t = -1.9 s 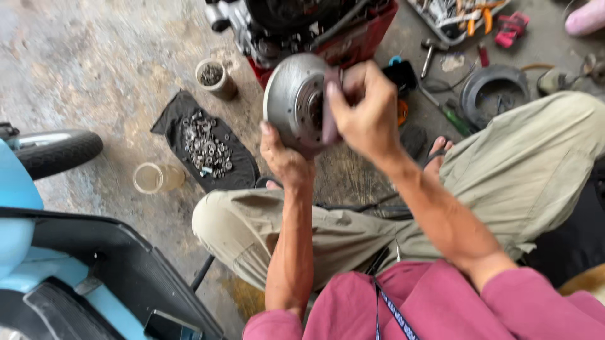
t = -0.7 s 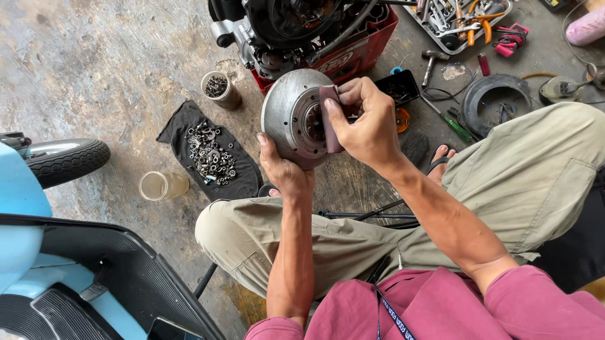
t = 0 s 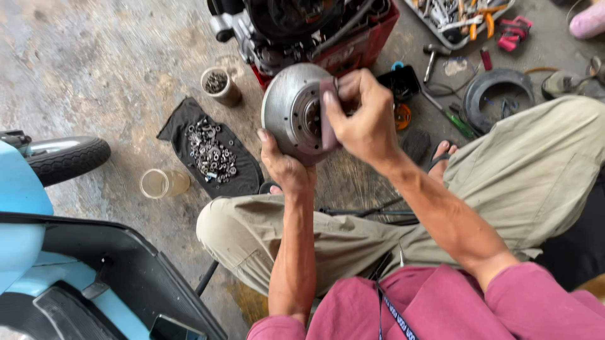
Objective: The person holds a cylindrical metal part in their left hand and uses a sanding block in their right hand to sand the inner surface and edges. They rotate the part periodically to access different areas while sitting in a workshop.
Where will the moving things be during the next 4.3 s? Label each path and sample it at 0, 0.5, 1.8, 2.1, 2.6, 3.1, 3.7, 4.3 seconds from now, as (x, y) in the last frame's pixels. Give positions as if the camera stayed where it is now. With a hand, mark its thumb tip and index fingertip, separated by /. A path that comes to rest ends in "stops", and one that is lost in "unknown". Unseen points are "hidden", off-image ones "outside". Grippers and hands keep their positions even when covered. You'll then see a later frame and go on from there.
round silver metal flywheel: (302, 113) (301, 114) (313, 124) (317, 124) (328, 129) (373, 107) (395, 107) (394, 127)
maroon sanding block: (328, 114) (327, 122) (330, 112) (325, 109) (363, 92) (424, 95) (452, 92) (415, 95)
left hand: (259, 125)/(277, 112) (256, 126)/(274, 113) (268, 120)/(289, 117) (272, 124)/(295, 112) (276, 123)/(298, 109) (336, 105)/(332, 71) (350, 131)/(370, 105) (364, 137)/(381, 120)
right hand: (330, 95)/(343, 98) (328, 104)/(341, 106) (326, 111)/(337, 108) (326, 111)/(332, 100) (362, 82)/(367, 76) (431, 64)/(425, 74) (462, 65)/(455, 73) (414, 92)/(405, 96)

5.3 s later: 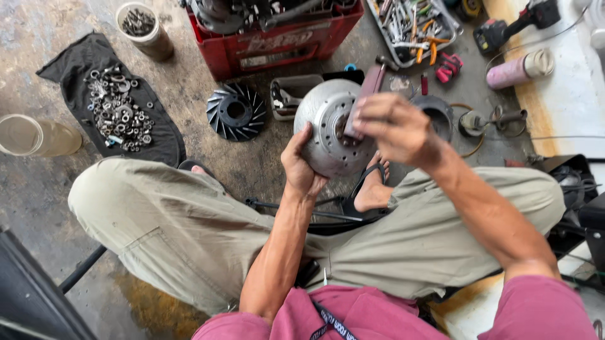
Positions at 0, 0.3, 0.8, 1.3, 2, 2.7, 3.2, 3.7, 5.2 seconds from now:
round silver metal flywheel: (338, 127) (340, 124) (343, 130) (346, 139) (338, 130) (334, 124) (337, 124) (335, 128) (331, 124)
maroon sanding block: (364, 102) (370, 92) (371, 91) (387, 71) (367, 122) (363, 116) (362, 111) (358, 113) (348, 107)
left hand: (309, 120)/(331, 113) (311, 115)/(334, 111) (313, 116)/(335, 114) (313, 131)/(334, 121) (310, 128)/(329, 120) (325, 139)/(329, 120) (313, 129)/(323, 114) (308, 127)/(323, 115) (303, 122)/(319, 113)
right hand: (369, 123)/(351, 130) (378, 122)/(364, 117) (378, 109)/(363, 122) (385, 93)/(378, 95) (369, 103)/(372, 90) (363, 98)/(375, 93) (357, 96)/(363, 90) (350, 100)/(356, 89) (348, 109)/(352, 101)

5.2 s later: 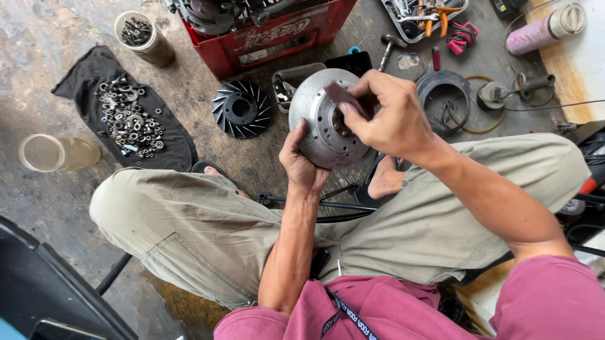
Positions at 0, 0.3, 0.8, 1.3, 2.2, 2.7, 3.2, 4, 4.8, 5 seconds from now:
round silver metal flywheel: (333, 118) (334, 118) (331, 119) (335, 119) (334, 119) (343, 127) (342, 125) (335, 120) (324, 118) (325, 118)
maroon sanding block: (346, 101) (346, 101) (347, 107) (347, 104) (339, 100) (334, 107) (339, 108) (340, 99) (337, 108) (338, 106)

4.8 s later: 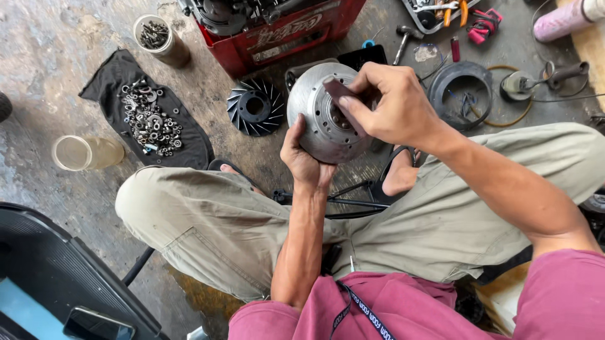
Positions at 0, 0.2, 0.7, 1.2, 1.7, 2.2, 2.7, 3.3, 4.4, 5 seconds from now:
round silver metal flywheel: (331, 113) (332, 113) (338, 114) (337, 114) (344, 121) (338, 117) (334, 115) (331, 115) (337, 118) (328, 115)
maroon sanding block: (344, 103) (344, 101) (346, 100) (349, 104) (333, 103) (345, 103) (344, 98) (341, 99) (365, 87) (351, 104)
left hand: (301, 118)/(318, 97) (305, 118)/(319, 99) (309, 118)/(326, 98) (306, 117)/(323, 100) (312, 120)/(328, 102) (308, 121)/(323, 102) (304, 114)/(322, 103) (301, 113)/(316, 102) (305, 119)/(317, 104) (294, 120)/(307, 104)
right hand: (344, 103)/(354, 97) (345, 101)/(352, 95) (351, 105)/(356, 96) (356, 108)/(359, 98) (349, 105)/(348, 97) (351, 106)/(360, 100) (346, 103)/(351, 95) (346, 102)/(347, 95) (359, 87)/(354, 79) (362, 107)/(327, 105)

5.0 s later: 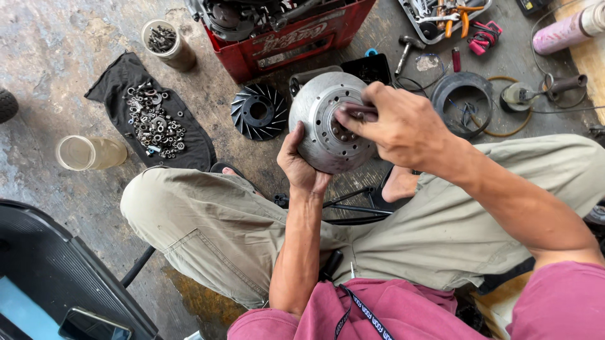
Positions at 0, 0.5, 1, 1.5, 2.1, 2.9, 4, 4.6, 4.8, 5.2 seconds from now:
round silver metal flywheel: (334, 122) (330, 120) (325, 117) (325, 118) (323, 119) (333, 123) (327, 120) (321, 115) (323, 118) (328, 118)
maroon sanding block: (358, 111) (371, 91) (363, 85) (348, 106) (349, 120) (352, 103) (351, 106) (345, 113) (349, 113) (369, 79)
left hand: (301, 126)/(314, 111) (292, 129)/(306, 112) (291, 128)/(301, 113) (297, 134)/(304, 111) (295, 131)/(297, 112) (303, 126)/(315, 115) (300, 131)/(310, 119) (299, 132)/(302, 114) (295, 129)/(303, 114) (293, 131)/(299, 127)
right hand: (369, 115)/(335, 112) (372, 101)/(344, 87) (374, 104)/(343, 107) (341, 100)/(349, 85) (346, 106)/(360, 93) (353, 111)/(354, 99) (346, 93)/(362, 90) (343, 99)/(359, 96) (348, 102)/(355, 92) (377, 78)/(363, 67)

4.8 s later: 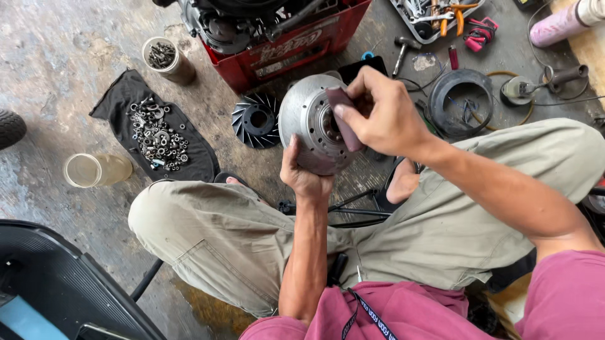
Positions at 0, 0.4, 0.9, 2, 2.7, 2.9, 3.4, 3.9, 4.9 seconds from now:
maroon sanding block: (344, 118) (360, 85) (354, 93) (345, 109) (342, 110) (342, 108) (340, 108) (343, 107) (368, 93)
left hand: (292, 137)/(300, 121) (290, 138)/(296, 134) (284, 138)/(295, 121) (298, 141)/(300, 120) (297, 141)/(297, 117) (297, 140)/(296, 117) (296, 139)/(309, 122) (298, 138)/(302, 114) (285, 141)/(292, 123)
right hand: (342, 108)/(349, 97) (368, 83)/(354, 73) (352, 104)/(322, 90) (335, 104)/(339, 77) (334, 102)/(332, 79) (334, 100)/(331, 78) (332, 101)/(330, 76) (336, 99)/(335, 73) (359, 94)/(361, 86)

